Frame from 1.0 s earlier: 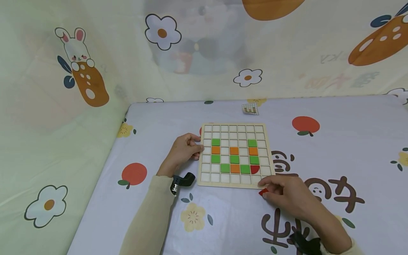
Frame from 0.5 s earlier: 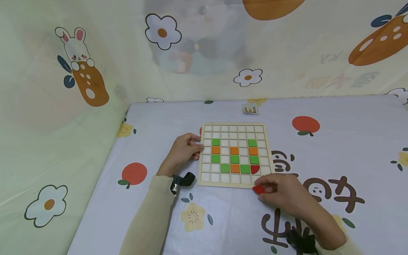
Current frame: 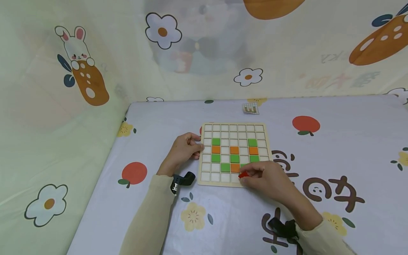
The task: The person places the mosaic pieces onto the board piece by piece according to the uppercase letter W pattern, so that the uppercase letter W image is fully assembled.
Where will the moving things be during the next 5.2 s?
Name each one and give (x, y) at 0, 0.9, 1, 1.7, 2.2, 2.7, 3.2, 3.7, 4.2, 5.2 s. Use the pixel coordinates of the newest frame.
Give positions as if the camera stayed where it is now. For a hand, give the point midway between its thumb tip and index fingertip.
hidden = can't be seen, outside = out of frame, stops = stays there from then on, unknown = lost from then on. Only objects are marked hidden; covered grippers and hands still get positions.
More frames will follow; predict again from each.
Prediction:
red quarter-circle mosaic piece: (244, 175) (225, 163) (224, 161) (217, 162) (213, 165) (213, 168) (214, 171) (211, 165) (205, 164) (215, 166)
right hand: (245, 176) (227, 166) (226, 164) (223, 162) (219, 166) (219, 170) (222, 174) (221, 167) (211, 165) (224, 163)

